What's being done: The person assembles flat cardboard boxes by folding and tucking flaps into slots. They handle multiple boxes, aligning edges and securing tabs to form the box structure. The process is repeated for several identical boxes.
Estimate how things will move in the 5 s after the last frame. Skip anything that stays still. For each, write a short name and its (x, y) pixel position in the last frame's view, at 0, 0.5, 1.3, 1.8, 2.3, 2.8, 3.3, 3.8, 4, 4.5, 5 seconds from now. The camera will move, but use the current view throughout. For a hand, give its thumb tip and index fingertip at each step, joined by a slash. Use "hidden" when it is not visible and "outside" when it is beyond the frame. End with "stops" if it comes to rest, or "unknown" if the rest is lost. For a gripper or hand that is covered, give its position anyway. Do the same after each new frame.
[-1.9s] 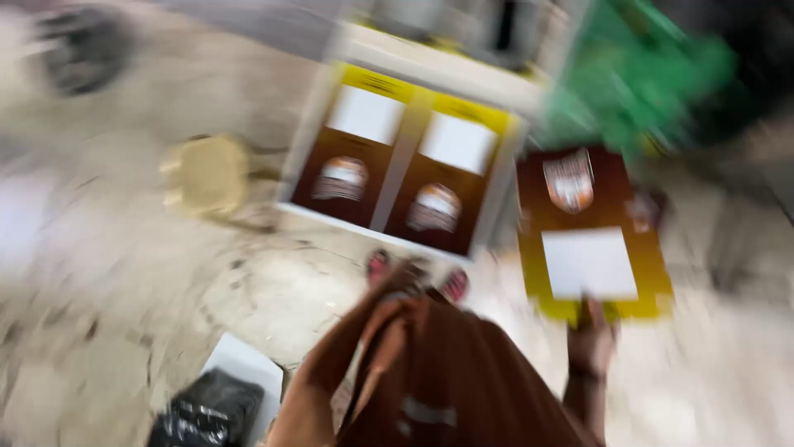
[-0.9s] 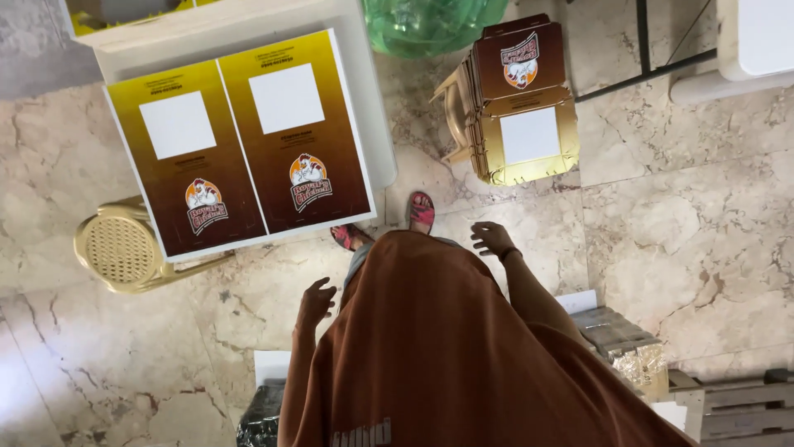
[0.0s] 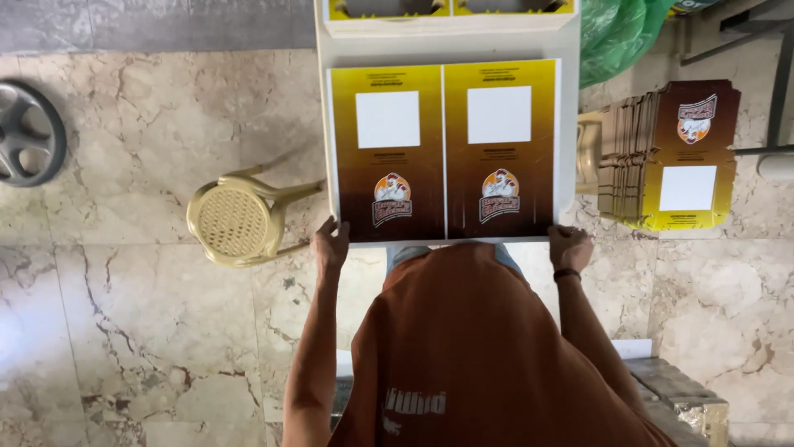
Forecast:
printed two-panel cardboard sheet: (444, 151) (443, 150) (445, 154) (443, 150) (439, 164) (435, 192) (433, 187) (438, 193) stops
left hand: (347, 225)/(331, 218) (374, 227)/(350, 198) (354, 226)/(328, 204) (326, 220)/(333, 210) (344, 228)/(333, 213) (394, 259)/(365, 239) (531, 244)/(540, 189) (541, 244)/(540, 185) (532, 210)/(530, 180) (534, 190)/(539, 143) (513, 183)/(539, 141)
right hand: (552, 229)/(555, 229) (551, 227)/(556, 229) (556, 208)/(561, 215) (546, 213)/(545, 214) (535, 231)/(533, 228) (539, 260)/(535, 264) (536, 261)/(546, 275) (555, 258)/(548, 274) (549, 232)/(547, 250) (557, 204)/(546, 219) (552, 188)/(546, 204)

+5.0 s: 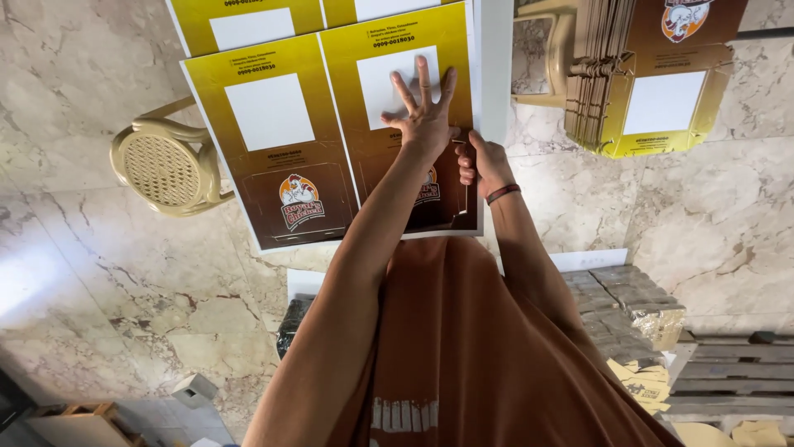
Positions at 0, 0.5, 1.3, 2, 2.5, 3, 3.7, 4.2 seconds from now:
printed two-panel cardboard sheet: (342, 137) (347, 146) (341, 140) (348, 138) (338, 141) (339, 147) (341, 149) (343, 165)
left hand: (427, 123)/(454, 66) (448, 128)/(455, 68) (449, 131)/(454, 90) (371, 203)/(401, 170) (375, 183)/(410, 139) (359, 202)/(355, 145) (342, 217)/(334, 161) (292, 211)/(309, 173)
right hand: (469, 129)/(459, 152) (471, 114)/(457, 142) (458, 90)/(468, 114) (393, 231)/(383, 234) (354, 230)/(347, 229) (347, 228)/(353, 240) (323, 232)/(329, 242) (295, 242)/(301, 254)

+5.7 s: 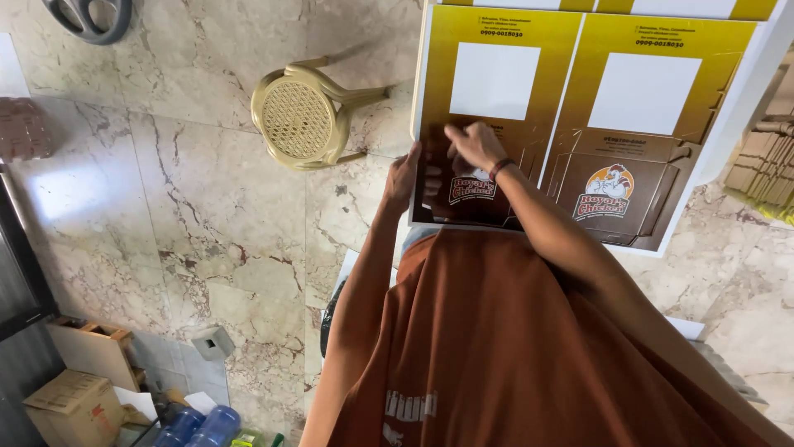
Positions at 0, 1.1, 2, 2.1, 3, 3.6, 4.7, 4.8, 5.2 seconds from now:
printed two-panel cardboard sheet: (555, 130) (533, 115) (548, 133) (554, 135) (565, 118) (561, 127) (560, 122) stops
left hand: (421, 141)/(433, 159) (418, 121)/(424, 141) (418, 182)/(424, 166) (404, 176)/(396, 151) (539, 125)/(540, 59) (535, 124)/(532, 91) (568, 130)/(573, 156) (574, 127)/(571, 157) (544, 125)/(556, 147)
right hand: (445, 131)/(459, 158) (424, 119)/(443, 145) (529, 173)/(534, 195) (521, 175)/(529, 200) (567, 144)/(555, 161) (547, 158)/(534, 176) (569, 138)/(577, 165) (567, 142)/(578, 165) (578, 136)/(581, 159)

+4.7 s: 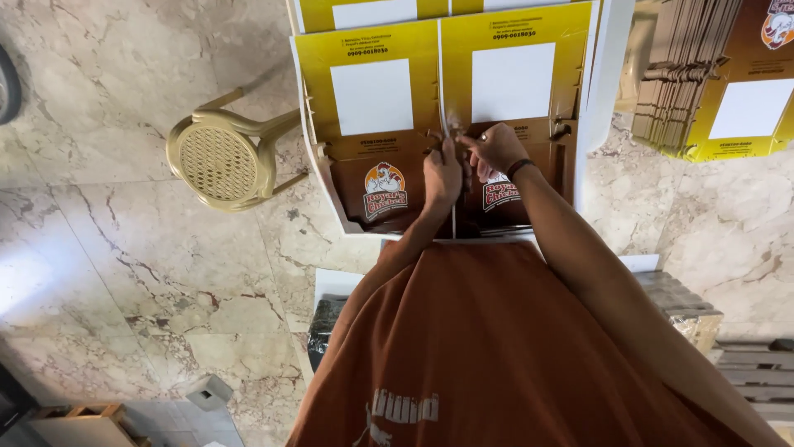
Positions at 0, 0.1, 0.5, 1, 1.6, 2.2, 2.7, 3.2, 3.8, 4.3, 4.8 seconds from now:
printed two-panel cardboard sheet: (445, 134) (450, 133) (446, 132) (444, 135) (440, 137) (445, 137) (441, 130) (446, 135) (398, 166) (418, 172) (451, 166)
left hand: (452, 142)/(465, 163) (454, 139)/(462, 166) (432, 140)/(449, 158) (442, 147)/(456, 159) (446, 159)/(444, 155) (446, 163)/(448, 161) (432, 156)/(428, 163) (390, 63)/(378, 28) (304, 197)/(301, 177) (405, 278)/(403, 265) (365, 235)/(354, 225)
right hand: (459, 146)/(473, 168) (459, 149)/(476, 167) (464, 144)/(474, 164) (459, 144)/(462, 135) (453, 131)/(452, 130) (500, 173)/(499, 166) (768, 16)/outside (498, 219)/(501, 224) (481, 224)/(474, 234) (590, 253)/(538, 253) (548, 230)/(564, 214)

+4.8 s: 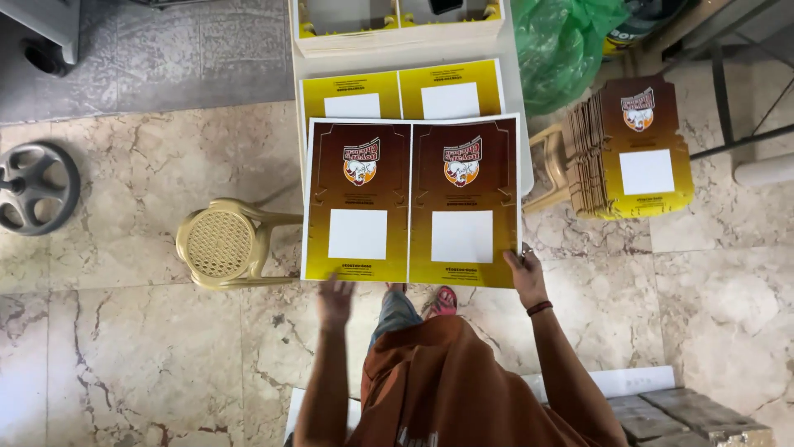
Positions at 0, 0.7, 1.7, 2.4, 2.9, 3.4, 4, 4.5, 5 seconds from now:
printed two-panel cardboard sheet: (411, 202) (403, 172) (405, 168) (410, 157) (410, 157) (404, 162) (401, 167) stops
left hand: (339, 272)/(330, 266) (310, 237)/(301, 220) (505, 225)/(492, 169) (495, 230)/(496, 181) (475, 217)/(496, 185) (450, 227)/(475, 216) (419, 204)/(461, 225) (424, 207)/(459, 228) (424, 216)/(461, 225)
right hand: (499, 249)/(515, 244) (501, 229)/(504, 229) (507, 228)/(507, 235) (504, 212)/(506, 236) (513, 219)/(522, 238) (492, 226)/(488, 246) (438, 230)/(432, 246) (420, 240)/(415, 246) (414, 236)/(411, 244)

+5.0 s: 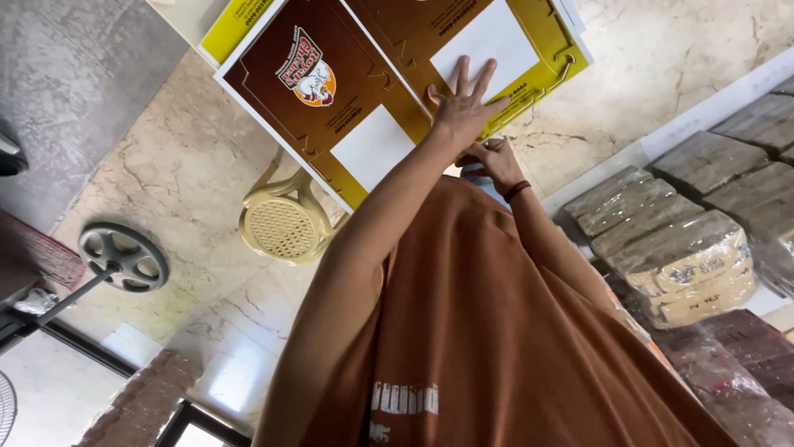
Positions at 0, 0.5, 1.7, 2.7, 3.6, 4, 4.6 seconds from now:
printed two-panel cardboard sheet: (398, 72) (397, 67) (394, 65) (426, 62) (384, 70) (387, 71) (393, 35)
brown and yellow die-cut box blank: hidden hidden (455, 14) (478, 5) outside outside outside
left hand: (457, 116)/(507, 94) (451, 108)/(502, 86) (509, 126)/(505, 98) (552, 93)/(549, 74) (543, 96)/(551, 75) (554, 90)/(555, 69) (499, 94)/(482, 79)
right hand: (460, 147)/(461, 158) (462, 145)/(452, 144) (557, 83)/(547, 90) (600, 20)/(574, 40) (560, 26)/(562, 28) outside outside

